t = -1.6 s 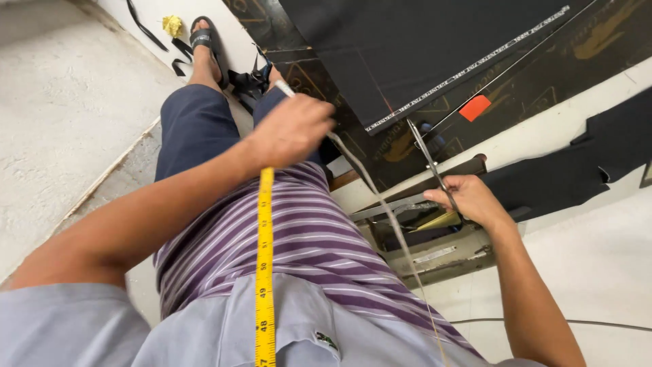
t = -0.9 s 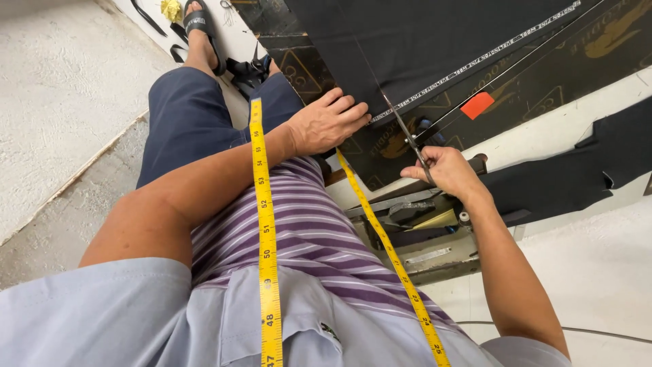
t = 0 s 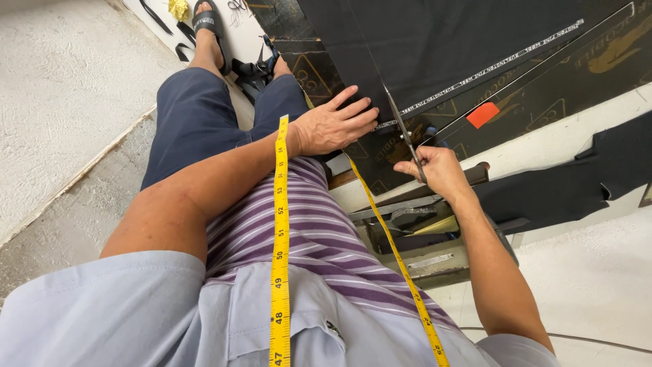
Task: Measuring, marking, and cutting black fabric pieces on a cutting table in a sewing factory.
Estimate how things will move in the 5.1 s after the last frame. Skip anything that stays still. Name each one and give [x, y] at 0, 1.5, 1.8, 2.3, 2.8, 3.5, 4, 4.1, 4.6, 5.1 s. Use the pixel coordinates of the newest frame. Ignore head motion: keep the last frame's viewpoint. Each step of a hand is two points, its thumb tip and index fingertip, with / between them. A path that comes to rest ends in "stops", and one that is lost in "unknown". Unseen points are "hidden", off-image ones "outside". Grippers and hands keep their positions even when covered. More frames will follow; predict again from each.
metal tailor's scissors: [405, 135] [391, 102] [391, 100] [384, 81] [376, 61] [365, 34] [355, 10] [355, 4] outside outside
left hand: [358, 134]/[380, 121] [358, 133]/[377, 122] [358, 132]/[377, 121] [362, 132]/[380, 121] [373, 129]/[391, 103] [376, 129]/[398, 105] [368, 126]/[390, 101] [349, 100]/[365, 80] outside outside
right hand: [396, 167]/[413, 172] [380, 141]/[397, 140] [382, 137]/[400, 141] [371, 120]/[394, 129] [361, 104]/[386, 111] [357, 77]/[381, 86] [347, 56]/[373, 65] [347, 61]/[372, 66] [321, 25]/[362, 25] outside

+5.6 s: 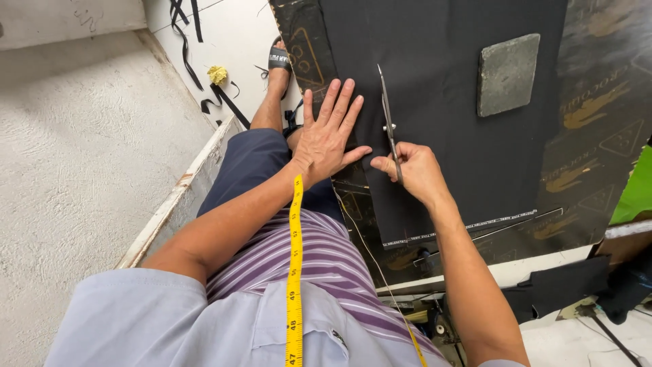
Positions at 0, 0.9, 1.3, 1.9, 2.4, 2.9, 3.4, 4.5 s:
metal tailor's scissors: [389, 127] [384, 99] [382, 76] [375, 49] [373, 28] outside outside [446, 232]
left hand: [374, 148]/[365, 95] [372, 147]/[363, 95] [372, 145]/[361, 93] [371, 146]/[359, 93] [370, 145]/[359, 92] outside outside outside
right hand: [372, 161]/[389, 170] [365, 130]/[384, 143] [360, 108]/[382, 125] [355, 82]/[376, 101] [348, 61]/[374, 82] [406, 30]/[434, 35] outside [420, 225]/[415, 242]

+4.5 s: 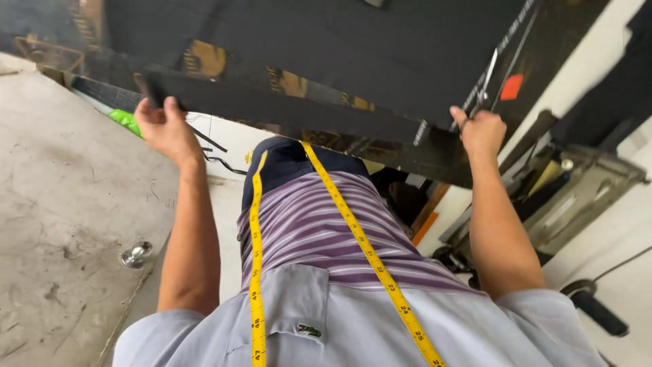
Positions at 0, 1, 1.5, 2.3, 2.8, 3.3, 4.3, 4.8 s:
large black fabric with printed selvedge: [336, 41] [336, 41] [336, 41] [336, 41] [336, 41] [336, 41] [357, 8] [344, 3]
narrow black fabric strip: [285, 110] [348, 118] [398, 110] [593, 63] stops
left hand: [170, 102]/[147, 101] [327, 122]/[309, 105] [435, 155]/[448, 136] [381, 13]/outside outside outside [348, 19]/outside [222, 31]/outside
right hand: [451, 113]/[463, 129] [413, 133]/[428, 134] [447, 120]/[448, 115] [538, 101]/[550, 93] [462, 115]/[494, 97] [531, 72]/[552, 63] [486, 69]/[500, 46] [445, 90]/[466, 76]

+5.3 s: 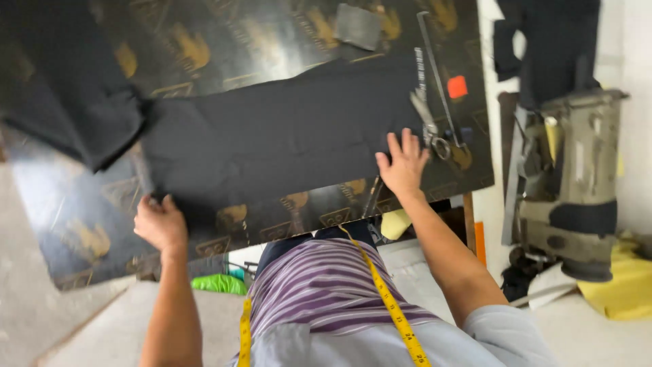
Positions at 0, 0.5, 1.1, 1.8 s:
metal tailor's scissors: [430, 127] [422, 121] [391, 123] hidden
large black fabric with printed selvedge: [285, 138] [336, 116] [360, 120] [360, 120]
long folded black fabric: [66, 87] [66, 87] [66, 87] [36, 64]
left hand: [170, 198]/[149, 197] [351, 158]/[339, 139] [102, 221]/[69, 219] [14, 195]/[44, 197]
right hand: [381, 153]/[392, 135] [424, 135]/[432, 126] [387, 146]/[399, 132] [67, 146]/[62, 116]

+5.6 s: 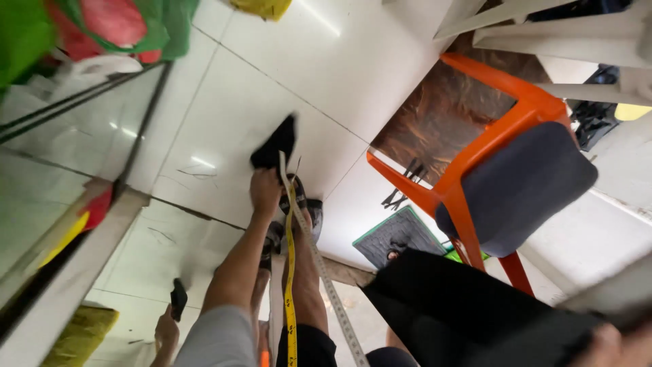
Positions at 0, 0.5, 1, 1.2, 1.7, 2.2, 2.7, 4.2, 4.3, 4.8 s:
long folded black fabric: hidden [523, 351] outside stops
small black fabric panel with rounded corner: hidden hidden outside [608, 358] [618, 339] outside outside outside stops
small black fabric scrap: [276, 145] [208, 348] hidden hidden hidden hidden hidden hidden hidden hidden
left hand: [273, 173]/[273, 171] outside outside outside outside outside outside/[599, 366] outside outside outside

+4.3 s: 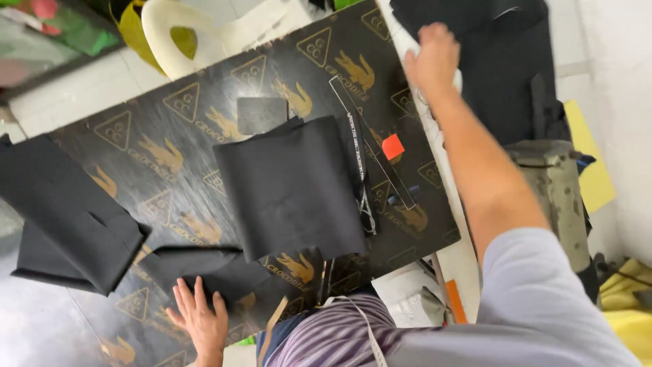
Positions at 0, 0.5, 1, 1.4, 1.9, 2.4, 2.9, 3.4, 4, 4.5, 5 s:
irregular black fabric offcut: [448, 15] [464, 2] outside outside outside outside outside outside outside outside outside
left hand: [215, 299]/[197, 283] [203, 303]/[178, 293] outside outside outside outside outside outside outside outside outside
right hand: [407, 57]/[420, 38] outside outside outside outside outside outside outside outside outside outside

